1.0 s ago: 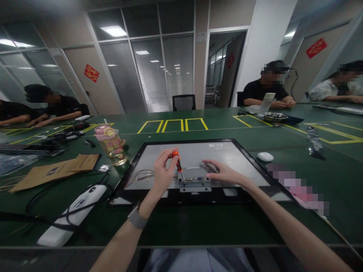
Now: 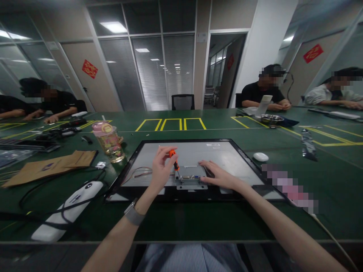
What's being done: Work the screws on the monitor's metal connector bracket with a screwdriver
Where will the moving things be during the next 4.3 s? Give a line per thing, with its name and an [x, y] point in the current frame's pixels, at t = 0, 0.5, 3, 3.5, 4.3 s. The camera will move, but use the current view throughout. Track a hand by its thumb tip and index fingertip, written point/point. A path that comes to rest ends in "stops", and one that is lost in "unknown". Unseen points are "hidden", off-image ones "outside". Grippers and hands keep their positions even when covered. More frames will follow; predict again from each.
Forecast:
right hand: [201, 179]/[198, 165] [201, 180]/[198, 164] [211, 266]/[194, 240] [202, 183]/[199, 167] [201, 178]/[199, 167]

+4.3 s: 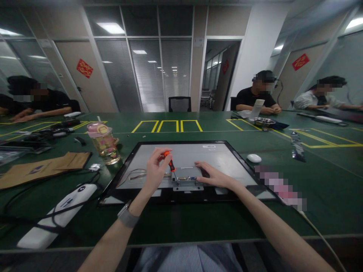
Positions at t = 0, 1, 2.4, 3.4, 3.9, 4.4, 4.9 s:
left hand: [171, 156]/[173, 152] [167, 154]/[172, 148] [165, 151]/[171, 148] [170, 154]/[172, 151] [166, 153]/[171, 146] [167, 153]/[172, 149] [171, 155]/[173, 152]

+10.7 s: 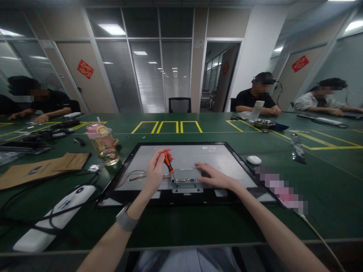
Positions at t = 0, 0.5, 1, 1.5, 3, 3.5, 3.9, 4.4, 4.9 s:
left hand: [164, 154]/[170, 150] [173, 160]/[173, 154] [167, 157]/[173, 153] [164, 157]/[171, 152] [170, 158]/[169, 155] stops

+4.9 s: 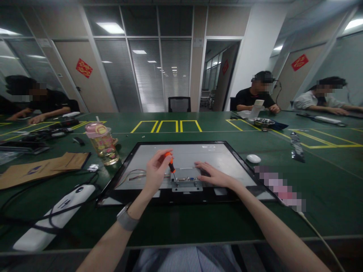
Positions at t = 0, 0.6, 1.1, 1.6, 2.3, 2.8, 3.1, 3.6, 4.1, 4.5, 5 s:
left hand: [170, 157]/[172, 151] [168, 156]/[171, 151] [164, 155]/[170, 151] [162, 155]/[168, 148] [169, 157]/[170, 153] [163, 155]/[169, 153] [165, 155]/[167, 150] [163, 154]/[170, 152] [160, 155]/[168, 152] [161, 153]/[167, 150] [164, 154]/[170, 153]

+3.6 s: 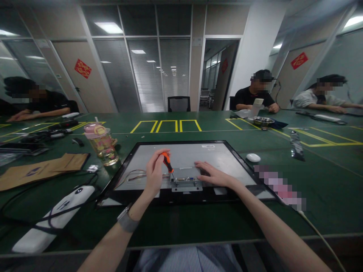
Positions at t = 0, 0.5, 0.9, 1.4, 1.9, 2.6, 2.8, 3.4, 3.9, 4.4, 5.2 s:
left hand: [162, 154]/[169, 152] [160, 155]/[168, 152] [161, 153]/[166, 150] [163, 154]/[169, 153] [166, 156]/[170, 155] [171, 158]/[171, 154] [163, 154]/[170, 149] [169, 158]/[170, 153] stops
right hand: [196, 177]/[193, 167] [197, 177]/[193, 167] [197, 177]/[194, 168] [197, 177]/[194, 167] [197, 177]/[194, 167] [197, 177]/[193, 167] [197, 177]/[193, 168] [197, 177]/[193, 168] [196, 176]/[193, 169] [196, 177]/[193, 168] [196, 184]/[194, 168]

